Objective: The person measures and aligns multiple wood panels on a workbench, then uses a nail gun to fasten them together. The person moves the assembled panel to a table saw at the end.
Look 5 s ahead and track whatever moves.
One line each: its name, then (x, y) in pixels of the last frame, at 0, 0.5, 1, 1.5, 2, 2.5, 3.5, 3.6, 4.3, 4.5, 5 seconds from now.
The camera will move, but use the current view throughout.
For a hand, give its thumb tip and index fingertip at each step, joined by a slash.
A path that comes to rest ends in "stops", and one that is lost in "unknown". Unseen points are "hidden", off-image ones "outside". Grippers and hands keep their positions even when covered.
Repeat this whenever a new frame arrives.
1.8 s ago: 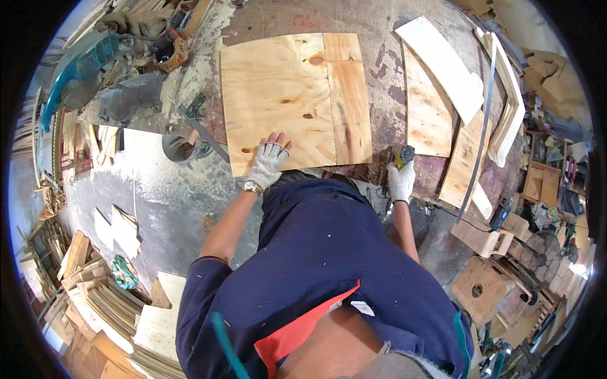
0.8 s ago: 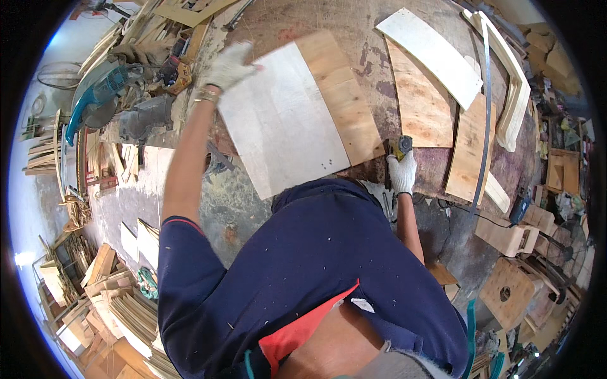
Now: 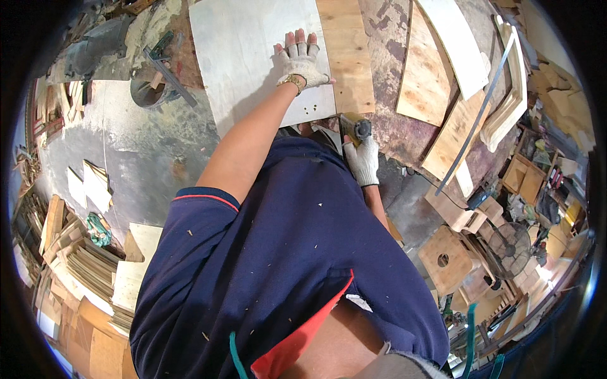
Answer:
yellow pneumatic nail gun: (354, 129) (352, 127) (355, 115) (354, 101) (353, 82) (352, 32) outside outside (342, 26) (342, 33) (347, 53)
right hand: (347, 138)/(355, 128) (344, 136)/(354, 124) (347, 126)/(356, 115) (345, 111)/(356, 101) (345, 90)/(356, 82) (345, 33)/(351, 27) outside outside (336, 30)/(342, 24) (340, 38)/(342, 32) (344, 59)/(347, 54)

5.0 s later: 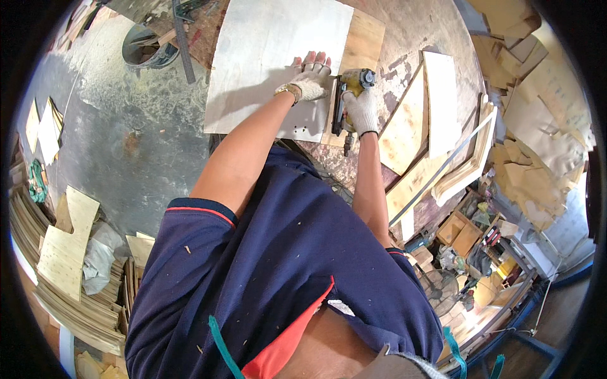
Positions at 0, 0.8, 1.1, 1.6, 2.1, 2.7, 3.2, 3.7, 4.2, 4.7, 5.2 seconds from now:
large joined plywood panel: (294, 64) (290, 64) hidden hidden hidden (288, 69) (298, 61) (317, 58) (329, 60) (319, 59) (324, 88)
yellow pneumatic nail gun: (351, 89) (344, 121) (343, 129) (343, 144) (338, 150) (335, 157) (375, 174) (385, 175) (377, 184) stops
white-faced plywood board: (441, 102) (441, 102) (441, 102) (441, 102) (441, 102) (441, 102) (441, 102) (441, 102) (443, 104) (463, 106) (329, 40)
right hand: (346, 94)/(349, 90) (337, 127)/(346, 119) (335, 136)/(343, 127) (332, 150)/(342, 142) (327, 156)/(336, 147) (323, 163)/(331, 156) (355, 178)/(377, 175) (366, 169)/(383, 171) (428, 143)/(414, 131) (461, 126)/(456, 124) (419, 81)/(412, 84)

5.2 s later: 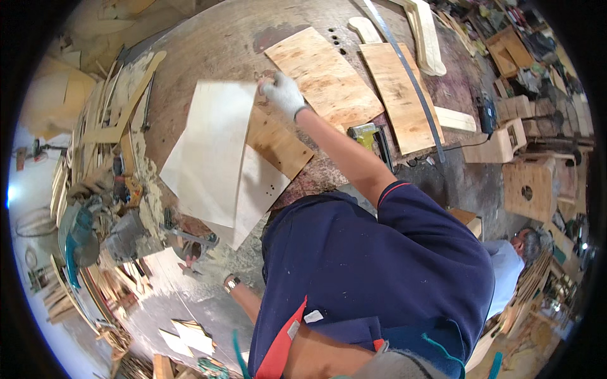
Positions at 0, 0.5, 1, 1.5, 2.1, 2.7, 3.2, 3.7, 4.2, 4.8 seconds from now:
white-faced plywood board: (216, 152) (216, 165) (216, 165) (216, 165) (216, 161) (216, 164) (214, 187) (212, 191) (211, 192) (212, 197)
brown plywood board: (325, 81) (313, 82) (303, 87) (305, 86) (308, 102) (280, 124) (258, 137) (251, 142) stops
left hand: (186, 262)/(177, 263) (222, 246)/(227, 237) (276, 163)/(280, 162) (302, 123)/(302, 131) (221, 179)/(203, 179) (209, 205)/(192, 206) (242, 226)/(218, 231) (248, 224)/(228, 233) (251, 221)/(227, 223) (280, 208)/(261, 190)
right hand: (261, 81)/(271, 82) (342, 96)/(358, 82) (338, 96)/(346, 93) (343, 101)/(350, 102) (346, 113)/(354, 118) (309, 145)/(319, 146) (296, 145)/(305, 143) (287, 147)/(295, 128) stops

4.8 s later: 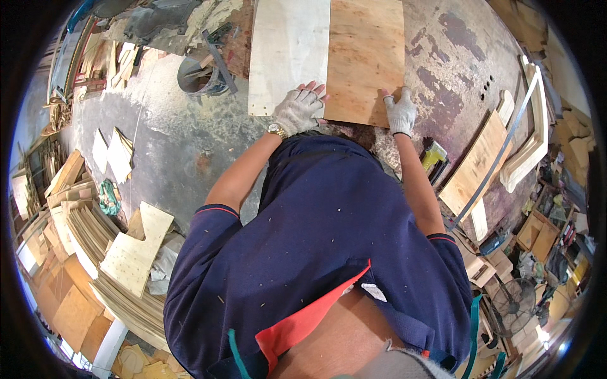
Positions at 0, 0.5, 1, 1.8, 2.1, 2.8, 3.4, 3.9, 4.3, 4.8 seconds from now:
left hand: (323, 123)/(327, 95) (321, 122)/(324, 97) (320, 123)/(323, 99) (320, 124)/(323, 98) (320, 123)/(323, 99) (324, 120)/(327, 101) (329, 47)/(335, 28) (333, 55)/(335, 40) (330, 58)/(333, 42) (329, 57)/(331, 43)
right hand: (382, 91)/(403, 90) (390, 88)/(399, 94) (395, 89)/(402, 82) (394, 90)/(401, 83) (395, 90)/(401, 81) (396, 90)/(402, 82) (398, 59)/(403, 62) (403, 63)/(405, 65) (339, 2)/outside (337, 4)/outside

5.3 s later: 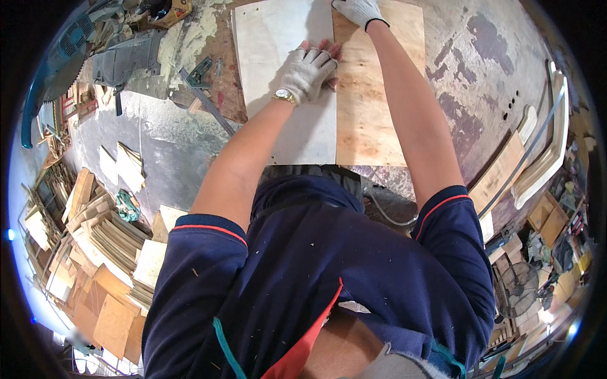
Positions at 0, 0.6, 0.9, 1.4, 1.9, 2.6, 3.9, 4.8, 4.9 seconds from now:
yellow pneumatic nail gun: hidden (442, 190) (444, 183) (397, 51) (352, 3) (356, 30) (357, 91) (354, 141) (353, 142)
white-faced plywood board: (288, 78) (292, 81) (293, 78) (300, 76) (308, 76) (305, 76) (306, 79) (302, 89) (301, 90)
left hand: (332, 77)/(335, 58) (329, 70)/(338, 54) (331, 69)/(339, 53) (339, 72)/(347, 53) (346, 77)/(351, 61) (347, 76)/(349, 58) (332, 61)/(331, 42) (345, 70)/(333, 37) (344, 70)/(333, 36)
right hand: (334, 2)/outside (421, 189)/(447, 191) (431, 186)/(453, 187) (391, 52)/(403, 43) (345, 5)/outside (354, 35)/(359, 23) (356, 99)/(361, 83) (354, 150)/(360, 137) (354, 150)/(360, 138)

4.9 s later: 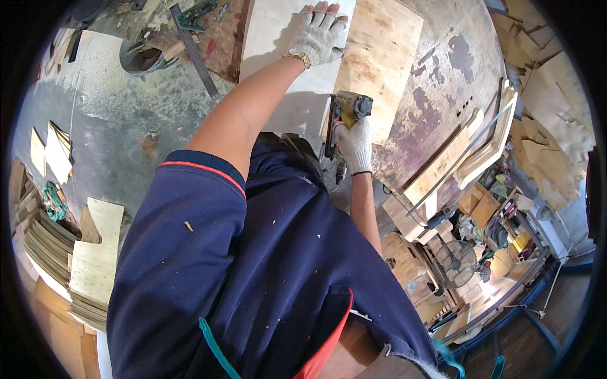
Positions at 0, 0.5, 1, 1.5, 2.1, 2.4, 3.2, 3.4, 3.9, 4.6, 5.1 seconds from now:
yellow pneumatic nail gun: (347, 113) (342, 130) (339, 139) (335, 149) (333, 152) (352, 158) (400, 149) (401, 148) (402, 147) (404, 149) (355, 150)
white-faced plywood board: (292, 57) (293, 57) (290, 61) (288, 64) (287, 65) (288, 61) (285, 38) (285, 35) (404, 93) (285, 49) (283, 54)
brown plywood board: (375, 68) (375, 68) (375, 68) (375, 68) (375, 68) (375, 68) (375, 68) (377, 73) (483, 139) (368, 61) (366, 65)
left hand: (342, 48)/(343, 16) (343, 45)/(344, 14) (338, 42)/(343, 14) (339, 41)/(342, 13) (338, 41)/(342, 13) (338, 53)/(342, 21) (275, 113)/(300, 93) (272, 111)/(292, 96) (374, 113)/(376, 112) (318, 71)/(321, 28) (327, 93)/(326, 45)
right hand: (339, 122)/(343, 112) (334, 136)/(338, 126) (329, 146)/(334, 138) (325, 155)/(331, 150) (320, 160)/(328, 152) (342, 161)/(350, 156) (395, 147)/(401, 146) (394, 147)/(401, 146) (394, 147)/(402, 144) (396, 147)/(404, 145) (348, 157)/(351, 149)

